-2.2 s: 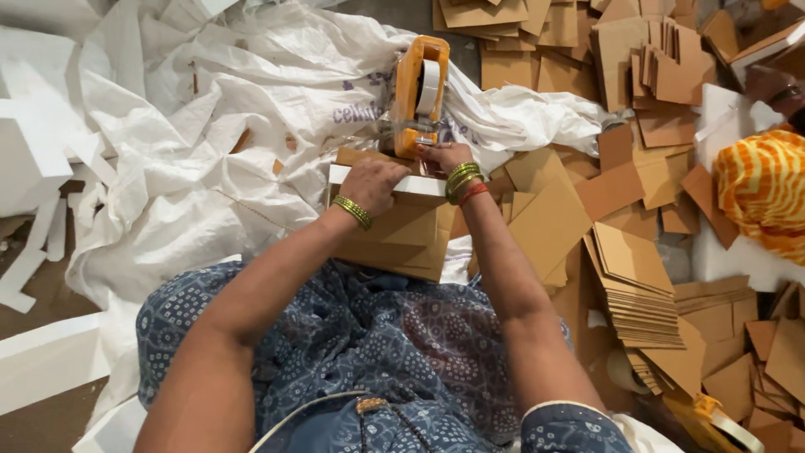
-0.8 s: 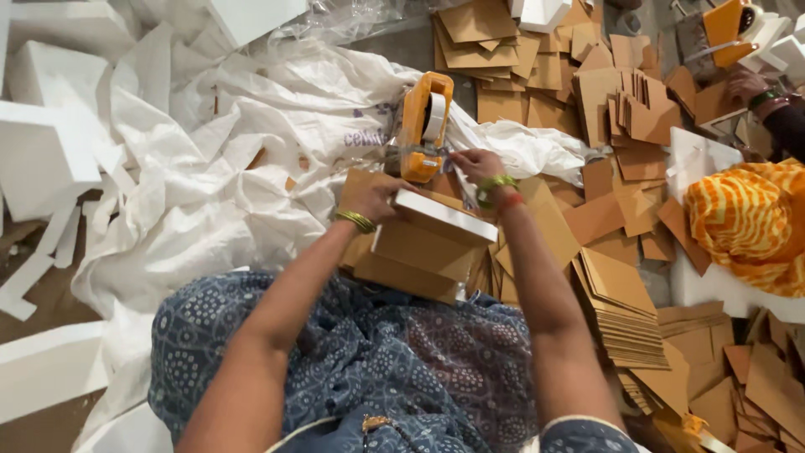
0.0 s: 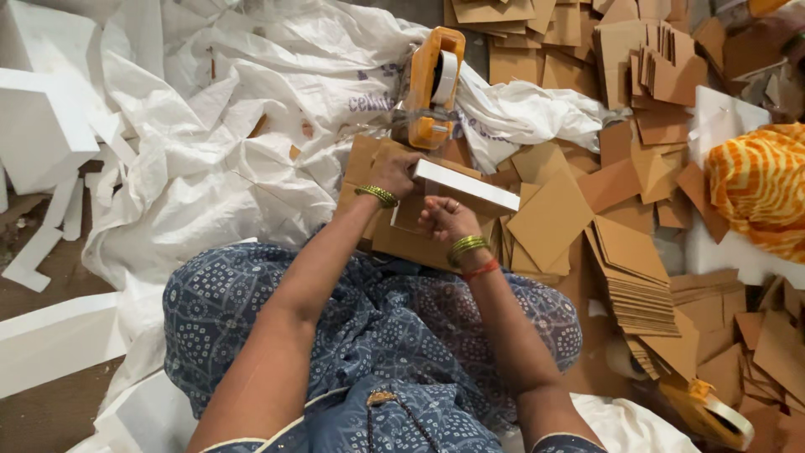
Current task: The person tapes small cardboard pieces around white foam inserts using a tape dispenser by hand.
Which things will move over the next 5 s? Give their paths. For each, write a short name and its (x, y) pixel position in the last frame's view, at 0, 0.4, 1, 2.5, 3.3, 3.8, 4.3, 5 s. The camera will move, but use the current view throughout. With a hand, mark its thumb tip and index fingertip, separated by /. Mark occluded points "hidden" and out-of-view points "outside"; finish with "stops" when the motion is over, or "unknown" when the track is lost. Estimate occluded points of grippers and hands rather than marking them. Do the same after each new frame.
foam insert wrapped in cardboard: (458, 201) (457, 203) (457, 206) (458, 200) (397, 184) (402, 188) (392, 183) (394, 185)
left hand: (423, 182)/(425, 162) (420, 196)/(428, 170) (430, 198)/(423, 173) (428, 192)/(418, 166) (404, 164)/(419, 148) (416, 173)/(428, 156) (405, 167)/(413, 164) (406, 163)/(413, 163)
right hand: (434, 200)/(431, 200) (428, 199)/(424, 198) (442, 132)/(441, 142) (450, 199)/(449, 171) (465, 170)/(472, 169) (434, 111)/(441, 124) (438, 187)/(435, 191) (447, 180)/(449, 179)

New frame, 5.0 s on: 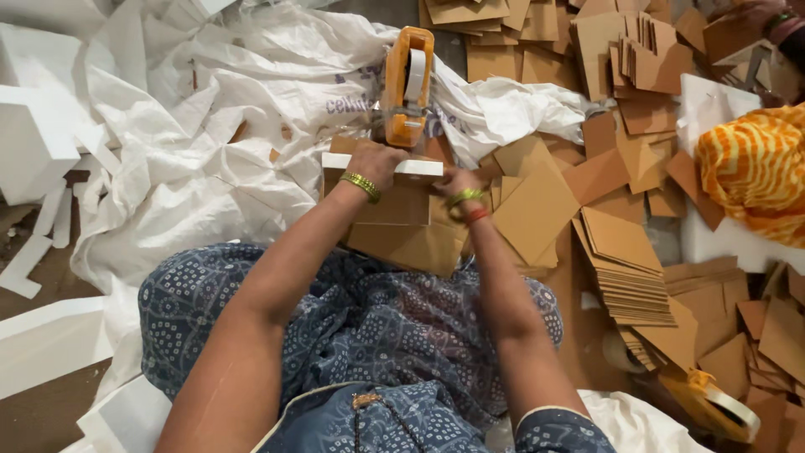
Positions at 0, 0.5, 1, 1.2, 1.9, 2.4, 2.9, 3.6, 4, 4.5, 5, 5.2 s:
foam insert wrapped in cardboard: (384, 186) (388, 193) (388, 194) (388, 192) (385, 188) (414, 203) (438, 196) (447, 199) (441, 202) (444, 198) (447, 200) (450, 202)
left hand: (392, 164)/(399, 163) (399, 168)/(402, 173) (402, 170)/(410, 171) (404, 169)/(407, 170) (399, 163)/(400, 167) (375, 176)/(381, 159) (415, 186)/(413, 164) (406, 192)/(416, 166) (414, 190)/(410, 176) (415, 191)/(412, 175) (420, 185)/(410, 159) (422, 194)/(413, 166)
right hand: (437, 179)/(439, 179) (418, 137)/(417, 142) (417, 145)/(419, 146) (410, 163)/(415, 157) (420, 175)/(427, 166) (448, 180)/(451, 153) (421, 106)/(427, 120) (417, 193)/(415, 192) (441, 174)/(444, 179) (413, 134)/(415, 140) (415, 159)/(419, 159) (416, 155)/(421, 154)

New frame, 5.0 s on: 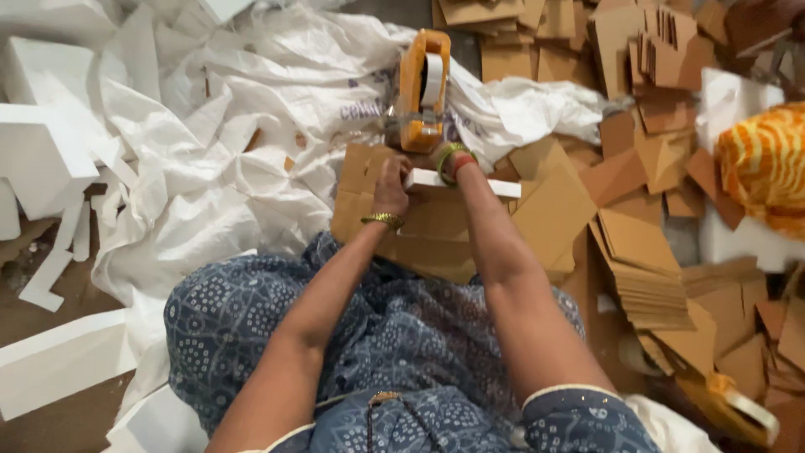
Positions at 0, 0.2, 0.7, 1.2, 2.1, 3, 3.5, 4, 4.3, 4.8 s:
foam insert wrapped in cardboard: (453, 201) (456, 203) (431, 221) hidden hidden hidden hidden hidden hidden hidden
white L-shaped foam insert: (65, 360) (65, 360) (65, 360) (65, 360) (65, 360) (567, 137) (445, 200) (446, 168) (467, 156) (406, 220)
creased brown cardboard sheet: (428, 244) (428, 244) (428, 244) (428, 244) (428, 244) (428, 244) (428, 244) (374, 195) (377, 197) (387, 175)
left hand: (425, 188)/(414, 163) (427, 198)/(418, 170) (396, 200)/(399, 182) (301, 198)/(310, 182) (119, 245)/(120, 238) (426, 157)/(420, 119) (360, 190)/(333, 159) (372, 188)/(347, 164) (351, 180)/(334, 168) (359, 178)/(362, 155)
right hand: (418, 160)/(422, 159) (419, 156)/(424, 154) (475, 221)/(472, 195) (501, 179)/(500, 139) (455, 231)/(446, 213) (576, 181)/(605, 182) (468, 221)/(460, 222) (449, 203)/(446, 192) (498, 187)/(514, 174) (435, 217)/(443, 197)

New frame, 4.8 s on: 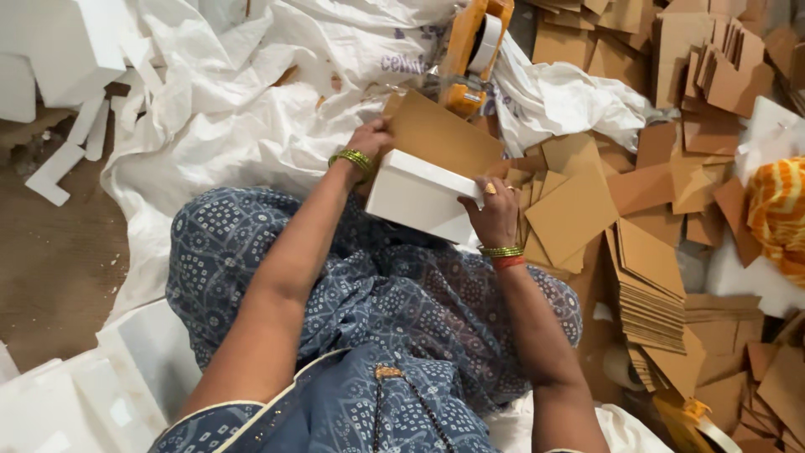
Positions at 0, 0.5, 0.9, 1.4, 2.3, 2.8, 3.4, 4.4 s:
white L-shaped foam insert: (425, 196) (426, 176) (422, 178) (409, 183) (385, 186) (402, 182) (459, 157) (440, 157)
creased brown cardboard sheet: (440, 138) (445, 125) (478, 143) (509, 128) (482, 132) (460, 134) (471, 140) (471, 130)
creased brown cardboard sheet: (571, 211) (571, 211) (571, 211) (571, 211) (491, 193) (482, 198) (442, 197) (438, 186)
left hand: (393, 141)/(401, 119) (393, 111)/(397, 125) (430, 177)/(425, 148) (425, 166)/(434, 145) (432, 152)/(423, 149) (431, 156)/(440, 144) (465, 166)/(447, 145) (436, 146)/(439, 145)
right hand: (461, 199)/(475, 180) (459, 176)/(483, 146) (464, 177)/(483, 153) (572, 203)/(613, 163) (547, 203)/(539, 200) (510, 218)/(550, 188) (469, 195)/(477, 187) (485, 180)/(517, 155)

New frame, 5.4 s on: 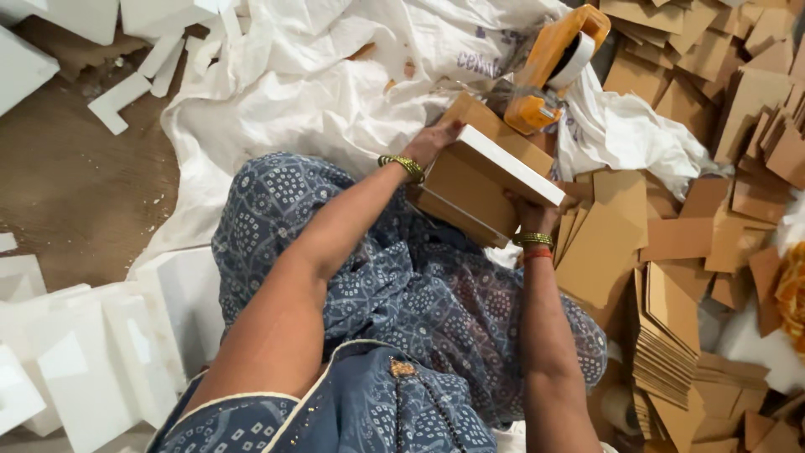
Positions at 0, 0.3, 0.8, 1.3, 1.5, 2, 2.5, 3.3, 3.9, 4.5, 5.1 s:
white L-shaped foam insert: (503, 167) (505, 163) (499, 159) (493, 159) (500, 157) (499, 150) (498, 152) (493, 152) (495, 153) (487, 157) (484, 139)
creased brown cardboard sheet: (473, 195) (473, 187) (470, 190) (472, 192) (477, 189) (476, 184) (469, 182) (472, 184) (474, 187) (467, 186) (464, 175)
left hand: (451, 130)/(468, 116) (458, 123)/(458, 120) (493, 166)/(501, 150) (492, 163)/(507, 160) (493, 168)/(501, 158) (496, 156)/(512, 149) (489, 155)/(506, 151) (482, 156)/(501, 150) (488, 160)/(497, 154) (492, 155)/(498, 146) (457, 134)/(471, 120)
right hand: (506, 194)/(527, 184) (510, 188)/(535, 178) (499, 183)/(516, 175) (535, 175)/(526, 170) (565, 118)/(563, 118) (567, 131)/(560, 146) (509, 195)/(504, 197) (544, 142)/(541, 145) (526, 124)/(524, 133) (499, 155)/(508, 140) (504, 176)/(521, 168)

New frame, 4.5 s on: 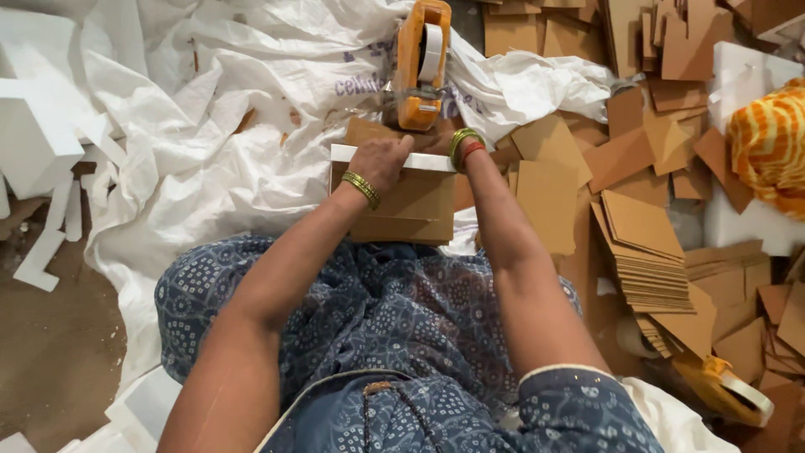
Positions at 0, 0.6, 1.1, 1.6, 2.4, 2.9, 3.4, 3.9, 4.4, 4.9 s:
white L-shaped foam insert: (405, 161) (386, 151) (452, 172) (460, 154) (449, 162) (445, 162) (447, 156) (447, 156) (424, 116) (402, 155)
creased brown cardboard sheet: (400, 195) (385, 190) (442, 207) (435, 193) (443, 198) (440, 199) (445, 192) (443, 195) (458, 143) (397, 195)
left hand: (400, 162)/(400, 152) (358, 158)/(364, 141) (416, 180)/(412, 158) (418, 161)/(419, 139) (422, 174)/(418, 157) (422, 176)/(420, 156) (429, 167)/(410, 138) (412, 163)/(414, 139) (416, 148)/(405, 111) (394, 160)/(411, 145)
right hand: (421, 152)/(424, 135) (422, 174)/(433, 161) (440, 96)/(450, 117) (436, 161)/(432, 167) (454, 135)/(460, 145) (426, 114)/(429, 119) (427, 144)/(437, 132) (438, 181)/(438, 152) (452, 155)/(457, 158) (438, 95)/(440, 103)

